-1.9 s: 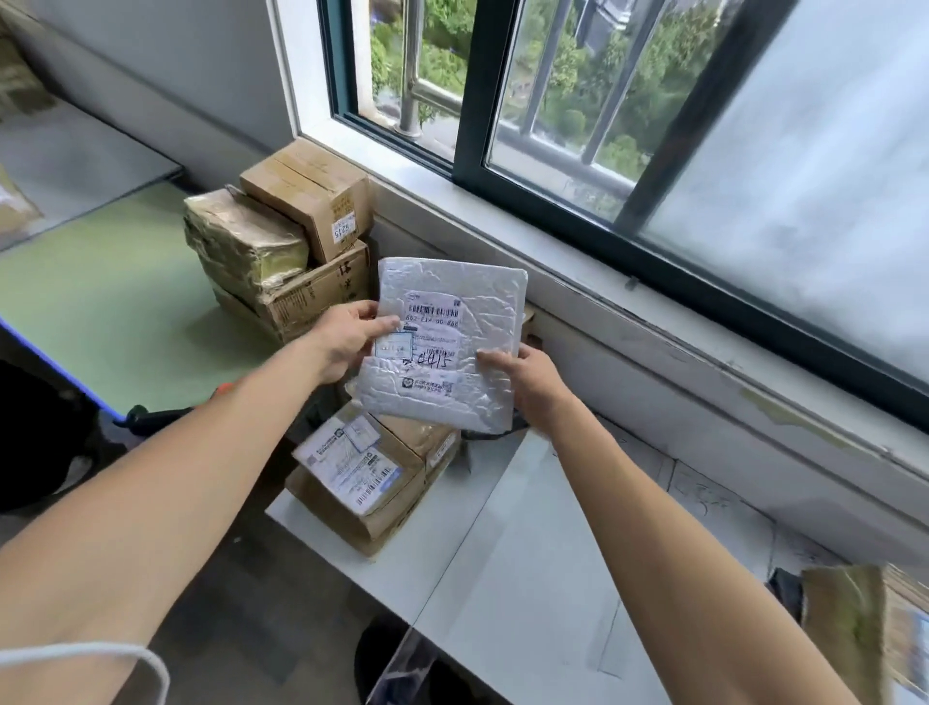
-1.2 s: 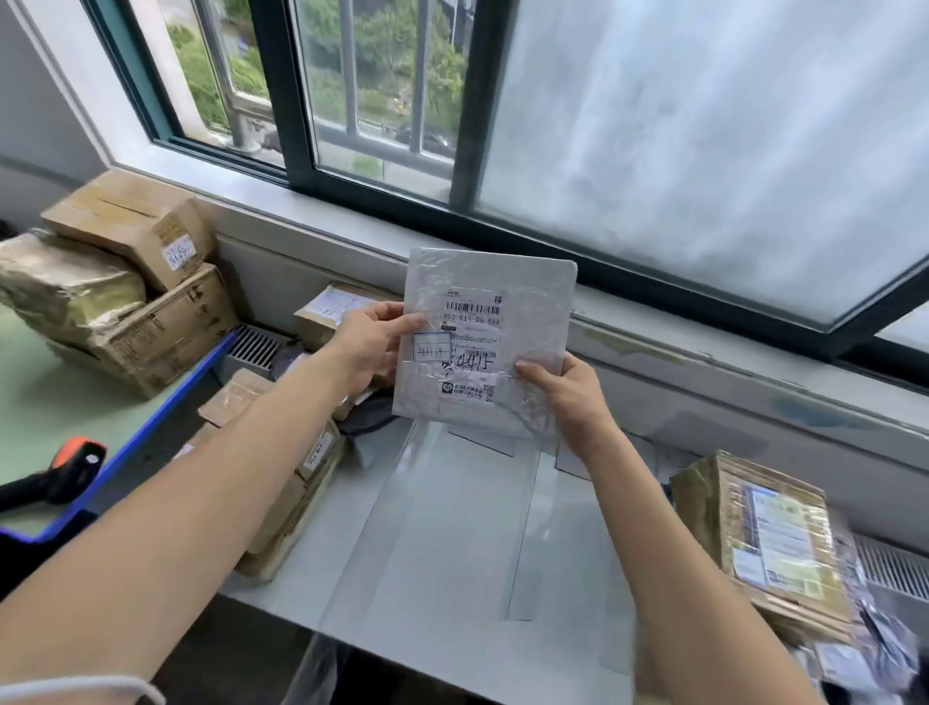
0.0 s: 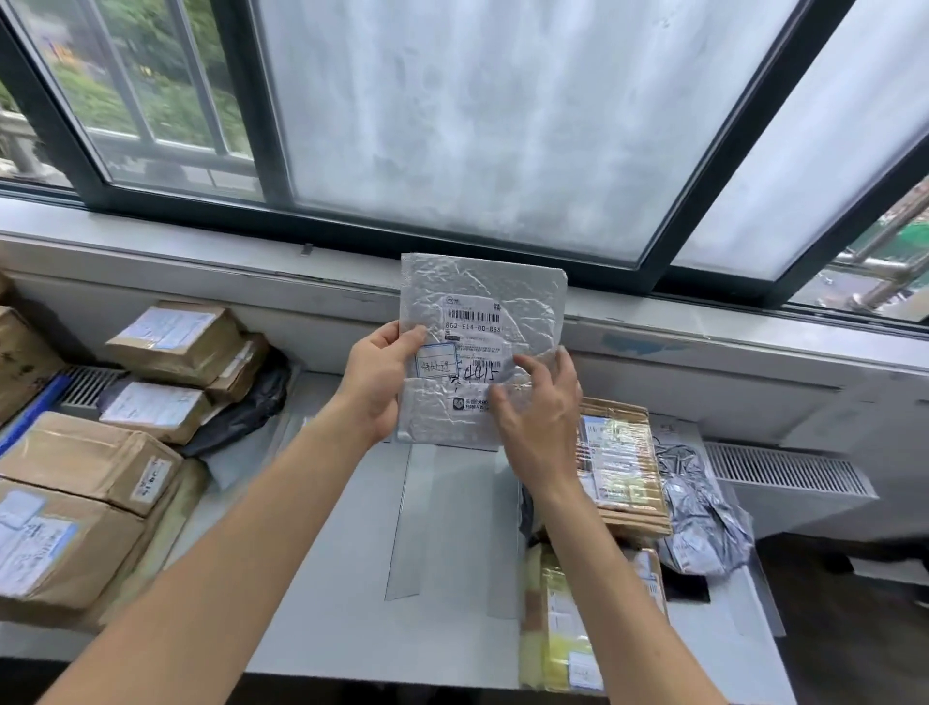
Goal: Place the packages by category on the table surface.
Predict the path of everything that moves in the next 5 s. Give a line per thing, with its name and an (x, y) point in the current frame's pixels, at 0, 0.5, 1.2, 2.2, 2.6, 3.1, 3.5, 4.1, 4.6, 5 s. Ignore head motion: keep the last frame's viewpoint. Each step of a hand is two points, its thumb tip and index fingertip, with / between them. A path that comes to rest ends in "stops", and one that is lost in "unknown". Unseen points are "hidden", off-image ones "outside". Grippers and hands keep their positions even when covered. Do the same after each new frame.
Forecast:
silver padded mailer: (479, 350) (562, 373) (711, 381) (755, 450) (732, 480) (705, 500) stops
left hand: (425, 333)/(431, 329) (500, 342)/(514, 340) (632, 363)/(624, 359) (692, 426)/(683, 417) (678, 465)/(666, 448) (661, 480)/(666, 483) (679, 517)/(671, 483) (691, 489)/(678, 460) (663, 360)/(648, 337) (494, 371)/(472, 341)
right hand: (493, 384)/(514, 358) (566, 401)/(625, 377) (756, 388)/(757, 383) (794, 460)/(795, 453) (773, 484)/(772, 480) (736, 505)/(744, 486) (703, 521)/(699, 497) (715, 490)/(711, 475) (693, 377)/(690, 359) (540, 378)/(544, 360)

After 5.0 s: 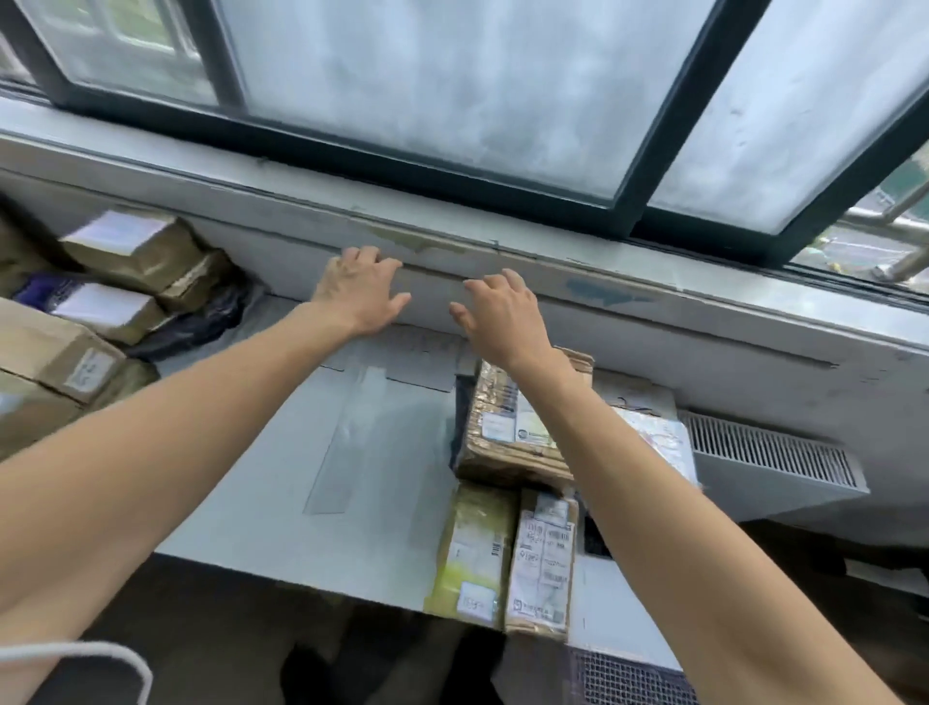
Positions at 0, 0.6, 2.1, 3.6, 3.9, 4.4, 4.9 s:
small cardboard box with white label and blue sticker: (22, 411) (22, 411) outside (210, 307) (243, 328) (257, 333) (315, 373)
left hand: (409, 291)/(395, 261) (43, 290)/(26, 262) outside (157, 280)/(182, 290) (190, 307)/(216, 310) (197, 319)/(224, 314) (267, 371)/(274, 366)
right hand: (456, 303)/(470, 288) (78, 283)/(119, 260) outside/(3, 387) (245, 297)/(268, 296) (279, 317)/(311, 318) (296, 332)/(334, 328) (355, 375)/(374, 366)

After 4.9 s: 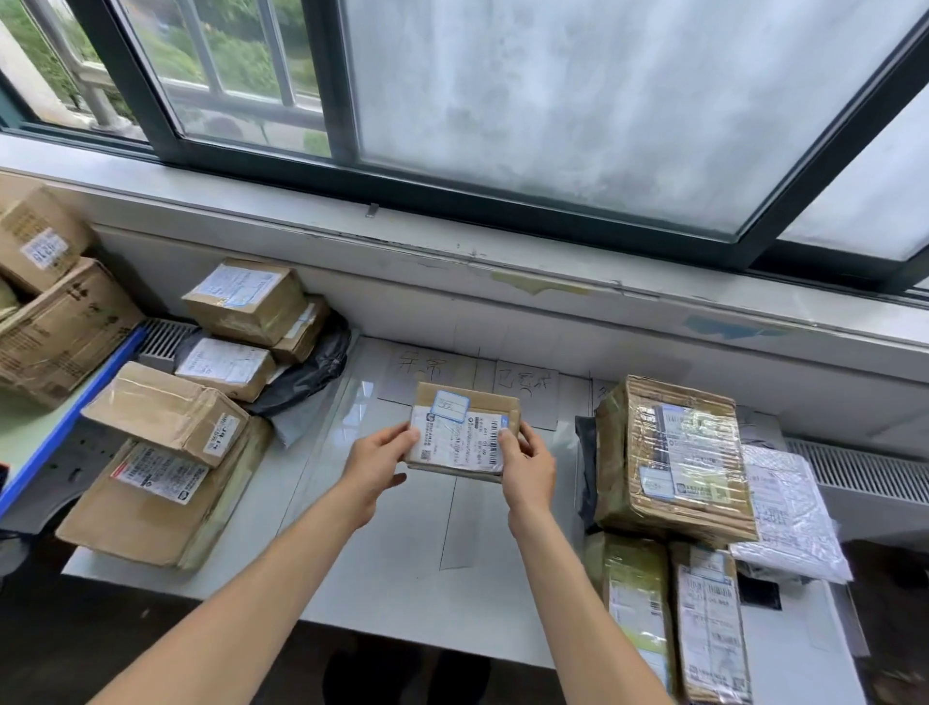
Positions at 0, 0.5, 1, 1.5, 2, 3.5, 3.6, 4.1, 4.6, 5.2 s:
small cardboard box with white label and blue sticker: (463, 432) (524, 427) (519, 420) (515, 423) (510, 431) stops
oblong taped cardboard box with end sticker: (167, 413) (167, 413) (167, 413) (167, 413) (167, 413) (160, 405) (169, 406) (156, 390) (235, 400) (266, 376)
left hand: (415, 432)/(415, 425) (486, 429)/(489, 411) (482, 421)/(487, 406) (475, 426)/(478, 413) (478, 438)/(476, 423) (85, 366)/(78, 355) (95, 379)/(86, 367) (105, 372)/(116, 378) (182, 343)/(242, 385) (223, 335)/(241, 336)
right hand: (503, 432)/(514, 419) (553, 440)/(571, 422) (543, 439)/(555, 422) (544, 451)/(553, 434) (533, 458)/(545, 442) (125, 423)/(167, 367) (137, 454)/(175, 376) (63, 426)/(123, 308) (175, 381)/(238, 304) (273, 363)/(264, 382)

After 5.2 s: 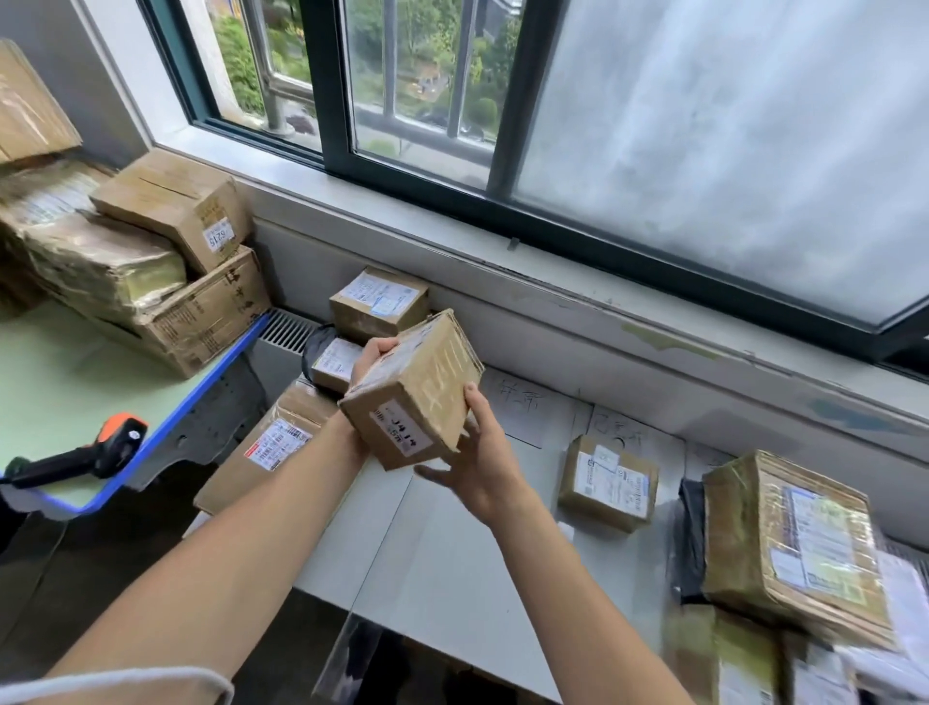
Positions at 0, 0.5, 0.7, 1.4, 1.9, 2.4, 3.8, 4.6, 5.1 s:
oblong taped cardboard box with end sticker: (415, 390) (464, 398) (470, 399) (486, 397) (471, 447) (468, 468) (448, 439) stops
large flat cardboard box with red-marked label: (264, 451) (264, 451) (264, 451) (264, 451) (264, 451) (264, 451) (264, 451) (292, 464) (258, 466)
left hand: (403, 349)/(412, 351) (440, 357)/(469, 373) (459, 360)/(481, 378) (477, 360)/(494, 357) (456, 412)/(469, 411) (458, 444)/(461, 436) (398, 380)/(406, 378) (261, 443)/(245, 434) (203, 391)/(219, 432)
right hand: (460, 387)/(431, 399) (480, 379)/(470, 387) (500, 383)/(488, 390) (509, 390)/(520, 374) (501, 445)/(491, 430) (492, 473)/(498, 459) (447, 405)/(463, 383) (324, 479)/(336, 473) (300, 459)/(330, 466)

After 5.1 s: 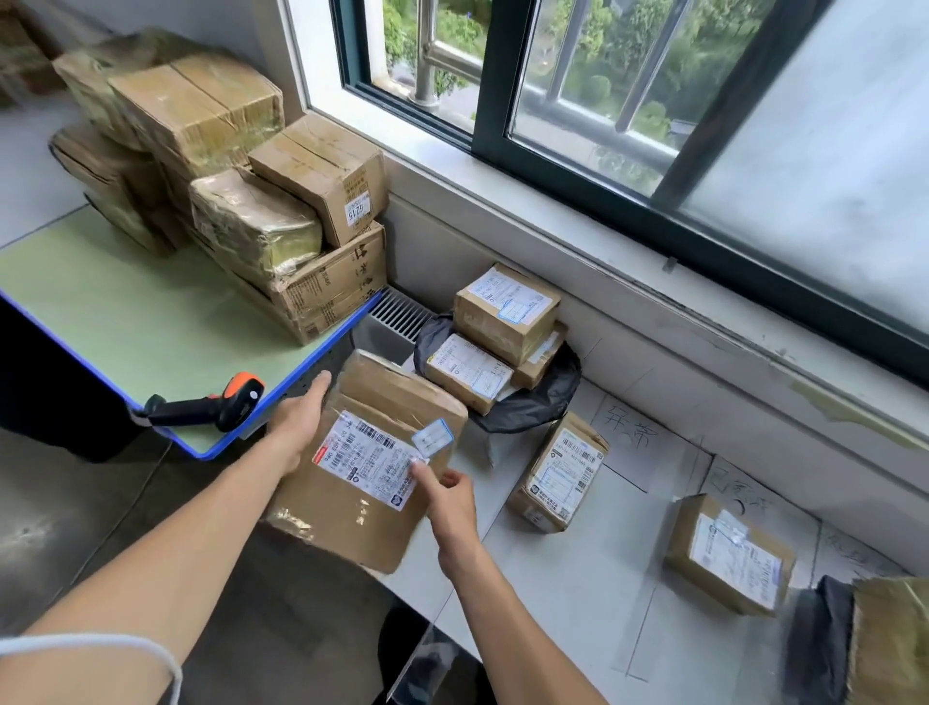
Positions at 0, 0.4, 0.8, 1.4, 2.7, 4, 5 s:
large flat cardboard box with red-marked label: (369, 459) (491, 436) (612, 466) (674, 522) (632, 539) (614, 520) (617, 515)
left hand: (328, 373)/(333, 414) (459, 348)/(479, 388) (607, 399)/(580, 408) (653, 464)/(640, 461) (651, 515)/(643, 489) (595, 452)/(593, 455) (437, 360)/(420, 345)
right hand: (412, 463)/(435, 473) (547, 439)/(557, 451) (676, 492)/(670, 497) (744, 553)/(727, 546) (670, 528)/(630, 515) (692, 500)/(706, 500) (480, 391)/(492, 389)

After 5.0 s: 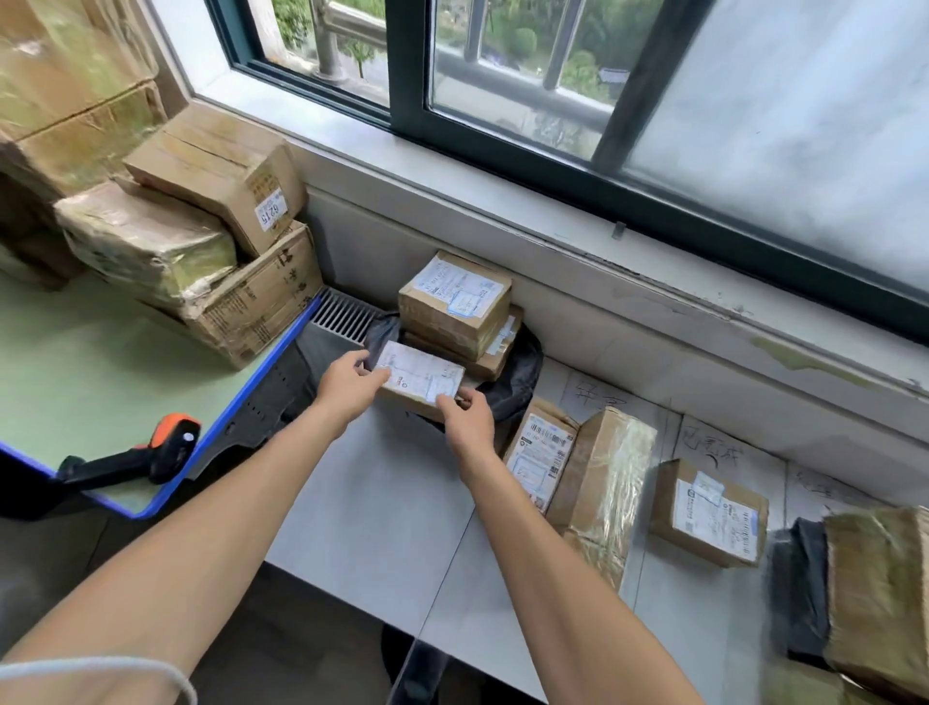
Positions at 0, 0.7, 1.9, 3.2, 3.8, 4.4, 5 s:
small flat cardboard box with white label: (418, 379) (560, 372) (780, 517) (704, 599) (701, 598) (722, 617) hidden
left hand: (388, 368)/(368, 352) (535, 352)/(534, 346) (734, 483)/(716, 462) (677, 578)/(681, 588) (673, 572)/(674, 579) (744, 426)/(737, 415) (470, 291)/(461, 272)
right hand: (440, 395)/(452, 389) (583, 401)/(562, 390) (778, 542)/(775, 526) (704, 618)/(696, 601) (705, 619)/(695, 593) (751, 476)/(744, 456) (515, 318)/(521, 297)

